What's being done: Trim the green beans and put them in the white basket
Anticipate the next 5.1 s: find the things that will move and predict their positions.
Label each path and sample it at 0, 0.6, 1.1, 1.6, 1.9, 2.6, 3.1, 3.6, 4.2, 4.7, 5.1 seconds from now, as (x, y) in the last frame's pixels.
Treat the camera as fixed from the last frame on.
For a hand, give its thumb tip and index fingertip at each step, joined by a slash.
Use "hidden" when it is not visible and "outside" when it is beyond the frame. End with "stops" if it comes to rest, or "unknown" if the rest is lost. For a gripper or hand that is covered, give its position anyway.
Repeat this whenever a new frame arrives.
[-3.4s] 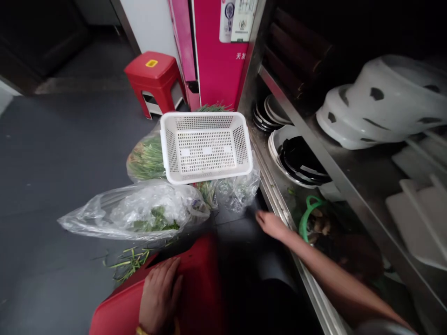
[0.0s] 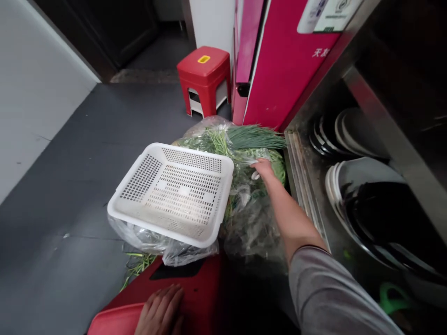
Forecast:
clear plastic bag of green beans: (264, 166) (253, 169) hidden hidden hidden outside hidden hidden hidden hidden hidden
left hand: (179, 315)/(185, 291) (183, 309)/(187, 292) outside/(144, 295) unknown
right hand: (250, 165)/(252, 166) (281, 131)/(294, 131) unknown

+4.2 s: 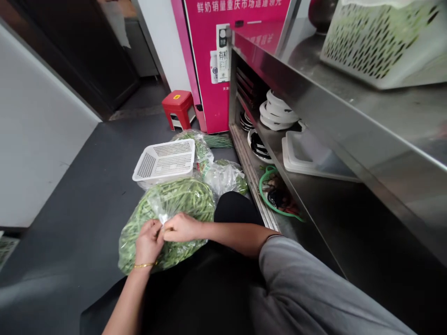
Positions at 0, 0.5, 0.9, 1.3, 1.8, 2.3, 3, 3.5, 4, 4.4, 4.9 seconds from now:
clear plastic bag of green beans: (168, 224) (170, 219) (163, 229) (153, 235) (150, 241) (149, 248) (134, 260) stops
long green bean: hidden hidden hidden hidden hidden hidden (139, 283) (140, 280) (109, 281) (110, 266) (133, 261)
left hand: (164, 227)/(167, 229) (164, 223)/(162, 222) (130, 246)/(121, 252) (48, 296)/(42, 310) (138, 263)/(141, 263) (110, 292)/(110, 275) (138, 283)/(149, 275) (138, 293)/(149, 284) (117, 294)/(131, 284) (123, 266)/(124, 258) (143, 261)/(147, 258)
right hand: (165, 236)/(168, 240) (174, 211)/(164, 200) (186, 194)/(185, 193) (232, 159)/(226, 153) (186, 237)/(189, 236) (176, 221)/(177, 218) (165, 246)/(165, 241) (169, 225)/(177, 222) (166, 269)/(174, 264) (152, 282)/(166, 287) outside/(169, 328)

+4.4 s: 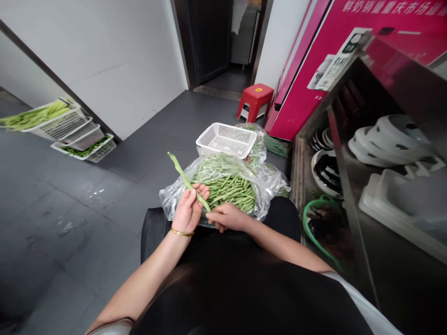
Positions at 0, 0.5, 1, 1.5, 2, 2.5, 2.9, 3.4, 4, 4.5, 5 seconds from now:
long green bean: (189, 184) (201, 191) (213, 201) (208, 202) (208, 220) hidden hidden hidden hidden hidden hidden
long green bean: hidden hidden hidden hidden hidden hidden (210, 204) (214, 205) (183, 178) (177, 196) (217, 200)
bunch of snapped green bean pieces: hidden hidden hidden hidden hidden (207, 220) (192, 217) (193, 222) (183, 197) (191, 211) (201, 216)
left hand: (197, 189)/(199, 185) (205, 196)/(210, 195) (211, 203)/(218, 207) (211, 200)/(211, 208) (210, 201)/(214, 208) (215, 201)/(218, 211) (208, 216)/(211, 218) (200, 224)/(200, 226) (192, 190)/(194, 188) (199, 200)/(201, 197) (213, 210)/(217, 216)
right hand: (208, 213)/(212, 223) (209, 251)/(214, 247) (221, 178)/(220, 179) (217, 198)/(218, 198) (207, 219)/(214, 210) (216, 210)/(216, 207) (231, 199)/(229, 200) (236, 190)/(241, 191) (221, 198)/(223, 201) (230, 183)/(231, 194) (226, 177)/(223, 181)

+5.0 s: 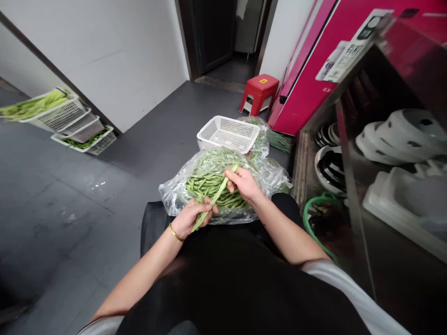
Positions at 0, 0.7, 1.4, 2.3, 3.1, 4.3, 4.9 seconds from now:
long green bean: hidden hidden hidden (203, 203) (215, 196) (208, 205) hidden
bunch of snapped green bean pieces: (200, 212) (197, 207) (201, 213) (191, 206) (195, 219) (199, 217) (203, 224)
left hand: (213, 206)/(217, 212) (208, 197)/(207, 203) (205, 197)/(205, 202) (203, 195)/(202, 194) (206, 210)/(208, 211) (209, 204)/(208, 202) (217, 222)/(216, 219)
right hand: (227, 172)/(223, 177) (221, 187)/(219, 191) (206, 216)/(199, 210) (217, 218)/(219, 219) (223, 186)/(226, 190) (205, 210)/(209, 208) (215, 217)/(223, 216)

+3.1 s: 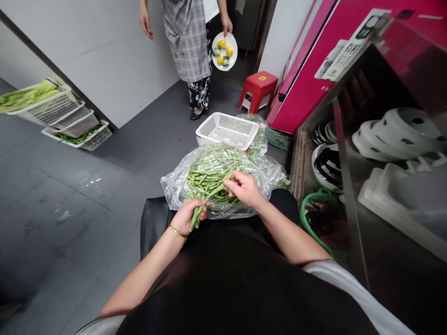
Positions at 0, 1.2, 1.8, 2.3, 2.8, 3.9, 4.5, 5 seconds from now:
long green bean: (217, 190) (209, 199) hidden hidden hidden hidden hidden hidden
long green bean: hidden hidden hidden hidden hidden (214, 207) (215, 204) (215, 196)
bunch of snapped green bean pieces: (196, 213) (201, 211) (204, 218) (201, 214) (202, 216) (200, 203) (200, 209) (198, 205)
left hand: (208, 204)/(209, 206) (210, 198)/(210, 197) (218, 216)/(217, 213) (210, 215)/(212, 211) (216, 212)/(213, 211) (215, 199)/(206, 195) (215, 212)/(211, 204) (207, 194)/(204, 195)
right hand: (225, 180)/(228, 184) (207, 204)/(210, 203) (217, 211)/(224, 210) (218, 196)/(221, 207) (214, 205)/(222, 208) (224, 227)/(231, 226) (224, 185)/(219, 189) (216, 200)/(214, 203)

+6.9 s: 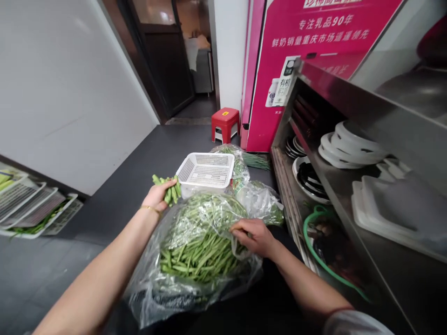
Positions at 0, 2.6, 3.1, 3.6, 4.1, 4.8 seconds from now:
clear plastic bag of green beans: (198, 249) (196, 247) (200, 261) (209, 245) (206, 252) (203, 257)
bunch of snapped green bean pieces: (168, 189) (122, 282) stops
left hand: (179, 180)/(176, 179) (86, 333)/(107, 301) outside/(209, 324) (206, 301)/(212, 290) (231, 334)/(238, 321) (218, 313)/(227, 308)
right hand: (234, 233)/(231, 234) (213, 241)/(207, 223) (235, 262)/(236, 252) (287, 207)/(285, 205) (223, 257)/(222, 255) (209, 264)/(213, 255)

